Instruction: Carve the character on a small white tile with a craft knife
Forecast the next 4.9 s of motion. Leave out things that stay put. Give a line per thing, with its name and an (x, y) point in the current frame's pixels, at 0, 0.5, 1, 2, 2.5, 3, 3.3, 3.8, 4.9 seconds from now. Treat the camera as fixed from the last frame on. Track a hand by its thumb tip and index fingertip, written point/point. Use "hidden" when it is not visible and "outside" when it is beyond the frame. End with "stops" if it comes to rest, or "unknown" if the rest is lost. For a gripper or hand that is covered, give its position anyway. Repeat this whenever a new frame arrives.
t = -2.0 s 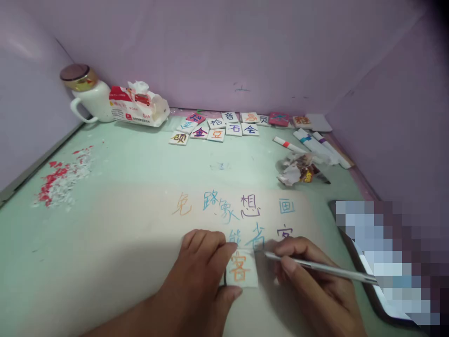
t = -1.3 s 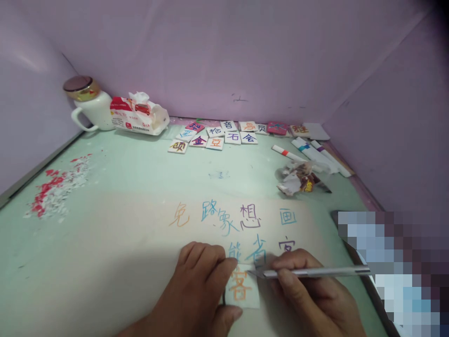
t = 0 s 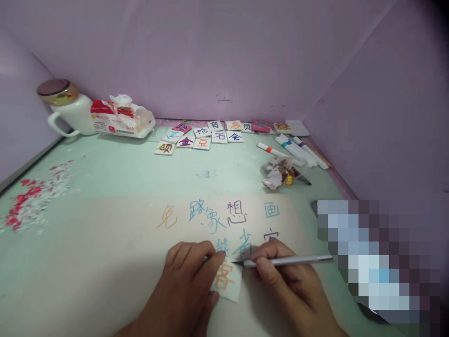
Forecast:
silver craft knife: (283, 261) (283, 257) (287, 259) (298, 267) (306, 291) (323, 300) (305, 294) (335, 301) (278, 286)
left hand: (205, 289)/(224, 260) (204, 280)/(216, 256) unknown
right hand: (257, 256)/(254, 274) (259, 255)/(257, 271) (262, 256)/(260, 269) (266, 259)/(267, 284) (256, 272)/(251, 270) (275, 279)/(263, 271) (281, 270)/(264, 255) (283, 268)/(272, 250) (269, 282)/(252, 272)

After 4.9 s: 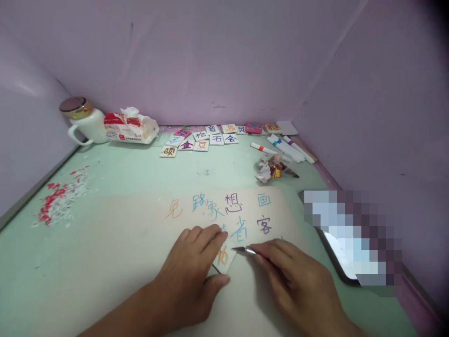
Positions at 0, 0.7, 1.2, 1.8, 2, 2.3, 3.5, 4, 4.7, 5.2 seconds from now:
small white tile with orange character: (223, 256) (219, 265) (219, 264) (220, 262) (218, 260) (219, 258) stops
silver craft knife: (270, 259) (263, 268) (260, 262) (265, 251) (263, 262) (261, 264) (260, 264) (260, 257) (263, 268) (264, 264)
left hand: (220, 276)/(228, 238) (226, 277)/(224, 247) (223, 276)/(225, 247) (220, 273)/(224, 248) (221, 274)/(223, 245) (223, 265)/(222, 241) (216, 265)/(224, 237) (214, 264)/(226, 239) stops
right hand: (263, 257)/(249, 250) (257, 262)/(245, 255) (254, 259)/(243, 256) (259, 251)/(250, 245) (256, 259)/(247, 253) (256, 259)/(245, 253) (260, 259)/(249, 259) (256, 250)/(247, 252) (257, 261)/(249, 264) (255, 257)/(248, 261)

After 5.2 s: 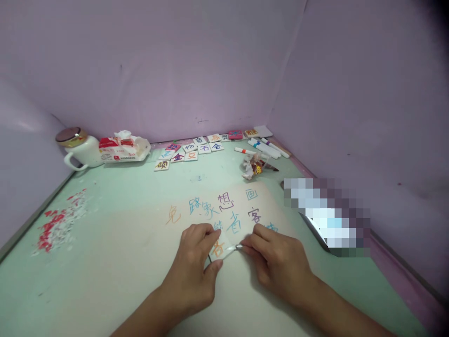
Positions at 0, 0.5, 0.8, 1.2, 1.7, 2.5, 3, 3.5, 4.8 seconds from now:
silver craft knife: (258, 249) (262, 250) (259, 246) (260, 251) (259, 235) (259, 245) (265, 231) (268, 230) (254, 255)
left hand: (213, 258)/(224, 234) (213, 260)/(222, 236) (213, 259)/(221, 235) (214, 260)/(222, 235) (213, 261)/(222, 236) (215, 260)/(225, 237) (214, 264)/(225, 239) (214, 261)/(222, 236) (212, 261)/(210, 233)
right hand: (250, 244)/(245, 249) (251, 243)/(246, 250) (253, 238)/(247, 241) (252, 245)/(247, 247) (252, 234)/(247, 235) (249, 242)/(245, 245) (255, 230)/(251, 231) (258, 227)/(255, 229) (225, 249)/(237, 254)

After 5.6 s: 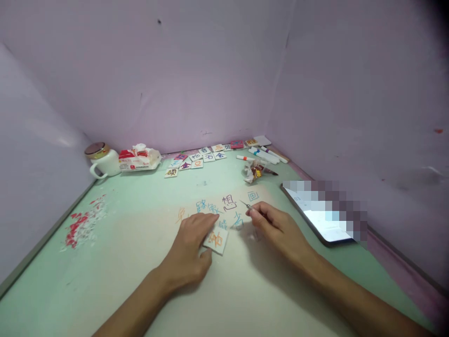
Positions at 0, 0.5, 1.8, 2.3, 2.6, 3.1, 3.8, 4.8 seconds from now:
small white tile with orange character: (216, 240) (215, 243) (216, 246) (221, 244) (224, 246) stops
silver craft knife: (263, 217) (256, 237) (255, 236) (254, 232) (259, 235) (261, 226) (258, 234) (254, 235)
left hand: (204, 248)/(219, 220) (221, 255)/(223, 229) (220, 257)/(224, 236) (224, 258)/(222, 231) (210, 264)/(229, 230) (214, 260)/(223, 232) (220, 261)/(226, 238) (221, 262)/(227, 242)
right hand: (249, 212)/(253, 223) (247, 235)/(241, 235) (245, 235)/(243, 237) (249, 229)/(246, 231) (249, 228)/(244, 220) (248, 224)/(247, 235) (246, 237)/(239, 245) (239, 241)/(237, 250)

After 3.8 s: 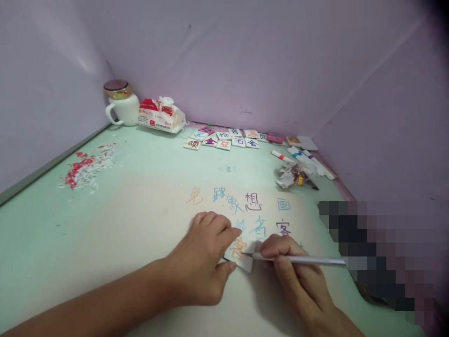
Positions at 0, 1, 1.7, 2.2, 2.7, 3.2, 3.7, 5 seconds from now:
small white tile with orange character: (239, 250) (240, 251) (240, 250) (240, 250) (240, 249) (238, 260) stops
silver craft knife: (298, 259) (293, 259) (295, 259) (297, 257) (301, 261) (304, 274) (308, 275) (317, 249)
left hand: (229, 264)/(243, 241) (230, 266)/(243, 246) (230, 265)/(242, 245) (228, 262)/(241, 243) (234, 270)/(238, 237) (239, 273)/(242, 248) (239, 273)/(235, 252) (230, 274)/(242, 243)
right hand: (277, 256)/(264, 260) (268, 257)/(261, 266) (267, 257)/(260, 266) (265, 253)/(262, 267) (271, 253)/(264, 268) (272, 261)/(267, 277) (272, 264)/(265, 279) (294, 236)/(282, 247)

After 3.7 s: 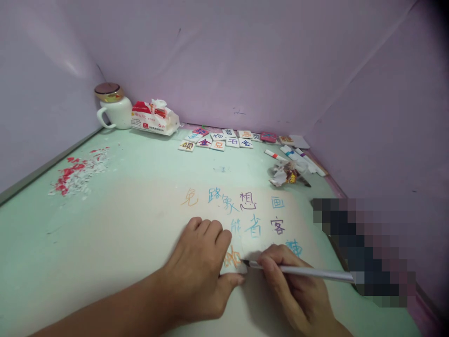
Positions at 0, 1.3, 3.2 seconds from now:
small white tile with orange character: (232, 259) (233, 260) (275, 223)
silver craft knife: (300, 271) (309, 244) (325, 252)
left hand: (235, 273)/(231, 251) (226, 274)/(238, 242) unknown
right hand: (267, 262)/(260, 277) (286, 232)/(276, 245) (286, 230)/(293, 229)

